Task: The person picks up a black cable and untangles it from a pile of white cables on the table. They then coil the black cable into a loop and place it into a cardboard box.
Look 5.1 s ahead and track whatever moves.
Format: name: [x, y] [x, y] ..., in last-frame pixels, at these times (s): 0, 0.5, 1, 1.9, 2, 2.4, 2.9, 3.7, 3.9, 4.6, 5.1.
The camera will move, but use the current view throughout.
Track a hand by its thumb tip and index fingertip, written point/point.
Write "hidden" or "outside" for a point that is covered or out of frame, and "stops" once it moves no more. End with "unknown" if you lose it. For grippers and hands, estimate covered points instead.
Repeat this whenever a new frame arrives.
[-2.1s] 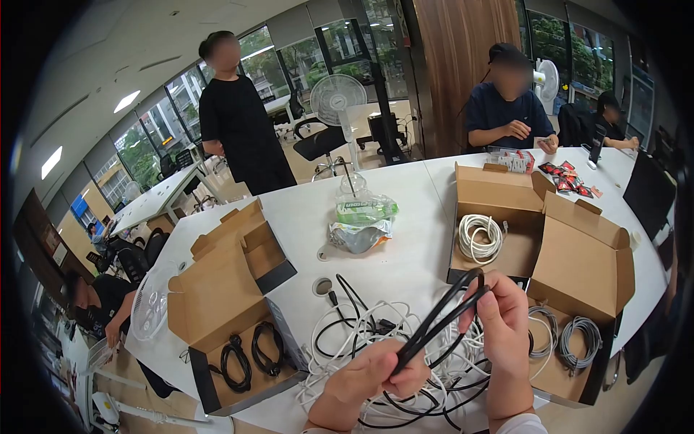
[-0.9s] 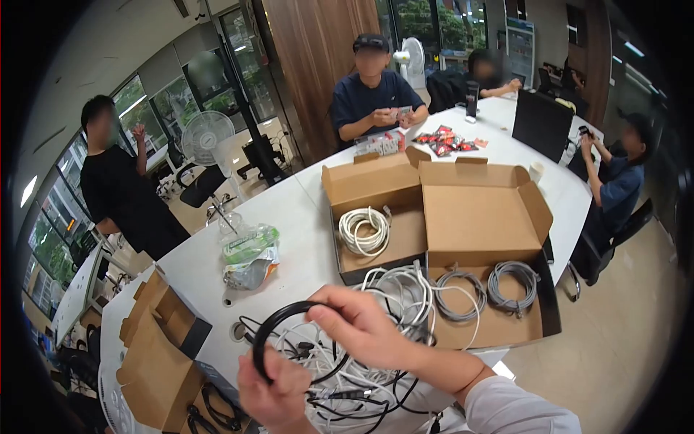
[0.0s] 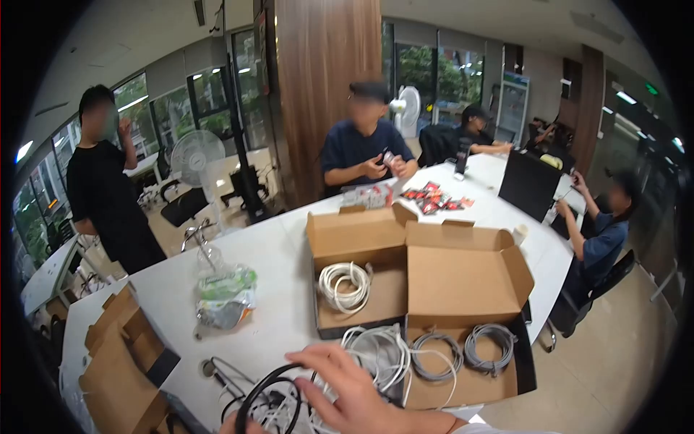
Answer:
black HDMI cable: [268, 385] [220, 374] [206, 377] [170, 417] [168, 409] [158, 409] [177, 394] [233, 387] [244, 380] [308, 416] [283, 426]
left hand: outside outside/[144, 431] [142, 423]/[145, 418] outside outside [158, 429]/[167, 423] [147, 432]/outside [256, 427]/[265, 420] [257, 409]/[264, 405] outside/[320, 427] outside
right hand: [304, 382]/[299, 351] [315, 400]/[301, 363] [379, 391]/[374, 362] outside/[267, 433] outside/[269, 430] outside outside outside/[300, 430] [307, 433]/[302, 427] outside/[320, 418] [320, 413]/[292, 388]

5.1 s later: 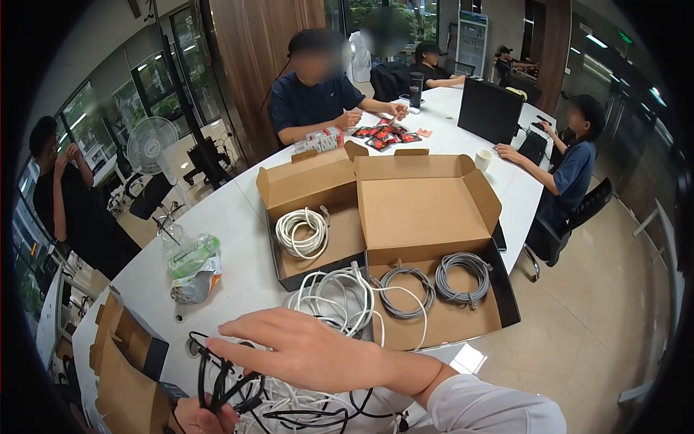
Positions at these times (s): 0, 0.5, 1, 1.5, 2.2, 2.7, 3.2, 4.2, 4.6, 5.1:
black HDMI cable: [222, 382] [233, 392] [223, 364] [172, 357] [165, 357] [170, 354] [194, 356] [248, 400] [235, 377] [225, 364]
left hand: [201, 419]/[226, 428] [169, 402]/[205, 429] [153, 375]/[181, 400] [129, 391]/[152, 407] [129, 388]/[148, 402] [131, 386]/[149, 400] [138, 382]/[162, 399] outside/[216, 429] [161, 389]/[197, 404] [160, 383]/[198, 416]
right hand: [259, 365]/[217, 337] [268, 398]/[235, 378] [259, 316]/[243, 257] [405, 210]/[411, 174] [457, 236]/[460, 183] [509, 299]/[533, 220] [324, 253]/[310, 203] [273, 413]/[264, 423] [249, 396]/[249, 411] [253, 317]/[243, 380]

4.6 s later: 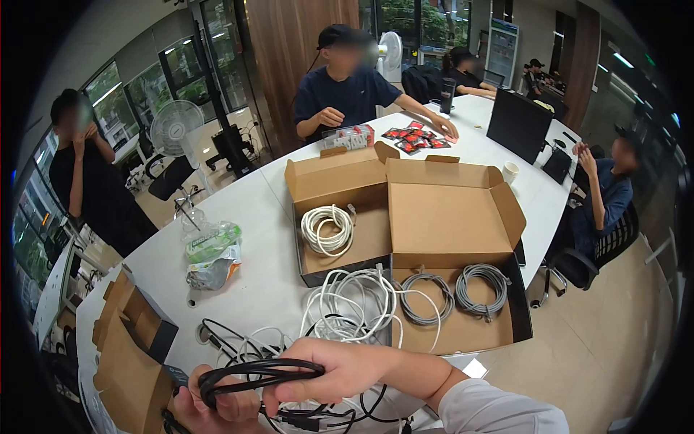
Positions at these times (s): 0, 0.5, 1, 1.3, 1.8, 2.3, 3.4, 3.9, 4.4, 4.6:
black HDMI cable: [260, 375] [251, 363] [245, 366] [241, 369] [245, 358] [247, 361] [242, 356] [243, 359] [241, 370] [241, 377]
left hand: [177, 383]/[215, 400] [176, 376]/[214, 413] [179, 378]/[207, 395] [177, 376]/[206, 396] [178, 369]/[208, 388] [180, 400]/[220, 403] [209, 377]/[210, 351] [207, 376]/[210, 349] [215, 386]/[215, 367] [203, 386]/[203, 371]
right hand: [277, 398]/[272, 411] [290, 318]/[270, 380] [284, 340]/[268, 382] [283, 349]/[248, 383] [286, 338]/[247, 362] [285, 344]/[253, 364] [279, 349]/[246, 360] [283, 357]/[248, 363] [285, 358]/[262, 380] [284, 355]/[255, 347]

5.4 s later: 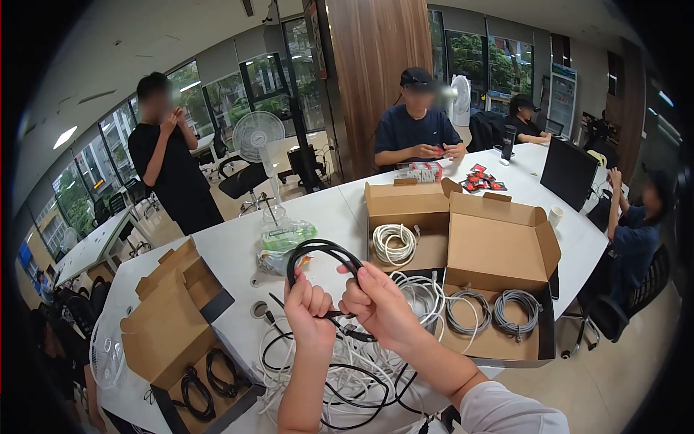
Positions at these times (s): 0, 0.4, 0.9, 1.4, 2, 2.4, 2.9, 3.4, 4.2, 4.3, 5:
black HDMI cable: [327, 277] [318, 311] [294, 321] [291, 332] [294, 326] [301, 320] [291, 325] [290, 333] [285, 325] [286, 318] [288, 315]
left hand: [300, 276]/[300, 272] [314, 281]/[312, 274] [312, 277]/[311, 269] [301, 275]/[307, 268] [282, 280]/[294, 271] [304, 279]/[312, 275] [305, 277]/[314, 273] [304, 279]/[311, 275] [296, 281]/[305, 276] stops
right hand: [364, 269]/[340, 271] [327, 335]/[322, 317] [311, 366]/[320, 350] [314, 379]/[326, 362] [333, 360]/[342, 349] [333, 347]/[344, 340] [319, 361]/[326, 349] [318, 373]/[319, 359] [322, 380]/[317, 364] [322, 377]/[319, 362] [323, 378]/[328, 366]

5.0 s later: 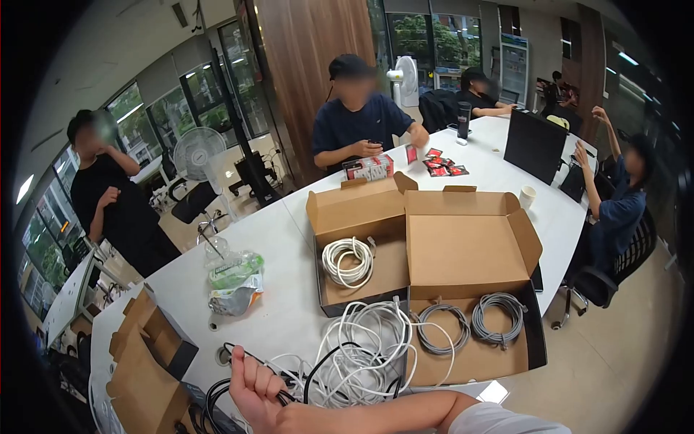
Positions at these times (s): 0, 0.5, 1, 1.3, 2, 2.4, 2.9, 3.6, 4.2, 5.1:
black HDMI cable: [228, 404] [235, 418] [260, 413] [270, 415] [242, 408] [232, 408] [258, 408] [282, 405] [269, 416] [263, 401]
left hand: [232, 355]/[238, 351] [234, 353]/[241, 354] [281, 364]/[280, 358] [288, 368]/[301, 363] [244, 349]/[263, 352] [210, 348]/[239, 342] [238, 367]/[244, 392] [261, 373]/[255, 395] [219, 371]/[226, 404] [241, 362]/[231, 350]
right hand: outside outside outside/[291, 433] outside outside/[265, 433] outside [313, 427]/[276, 370] [317, 360]/[308, 338] [316, 421]/[281, 407] [284, 430]/[283, 416]

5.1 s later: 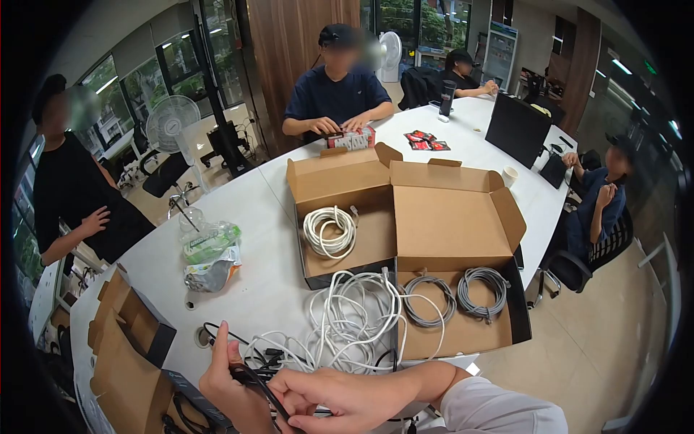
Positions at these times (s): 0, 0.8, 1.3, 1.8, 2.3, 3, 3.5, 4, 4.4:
black HDMI cable: [264, 391] [257, 367] [259, 366] [280, 377] [281, 367] [262, 378] [265, 376] [250, 370] [262, 409]
left hand: [231, 346]/[218, 333] [241, 372]/[234, 339] [246, 379]/[234, 349] [270, 376]/[261, 357] [270, 380]/[272, 356] [215, 379]/[209, 369] [235, 385]/[225, 373] [218, 390]/[207, 372] [189, 400]/[189, 381]
right hand: [295, 422]/[292, 407] [291, 378]/[274, 366] [294, 358]/[286, 343] [313, 371]/[285, 339] [308, 349]/[286, 322] [291, 377]/[284, 323] [289, 364]/[308, 343] [280, 354]/[258, 333] [330, 433]/[288, 415]

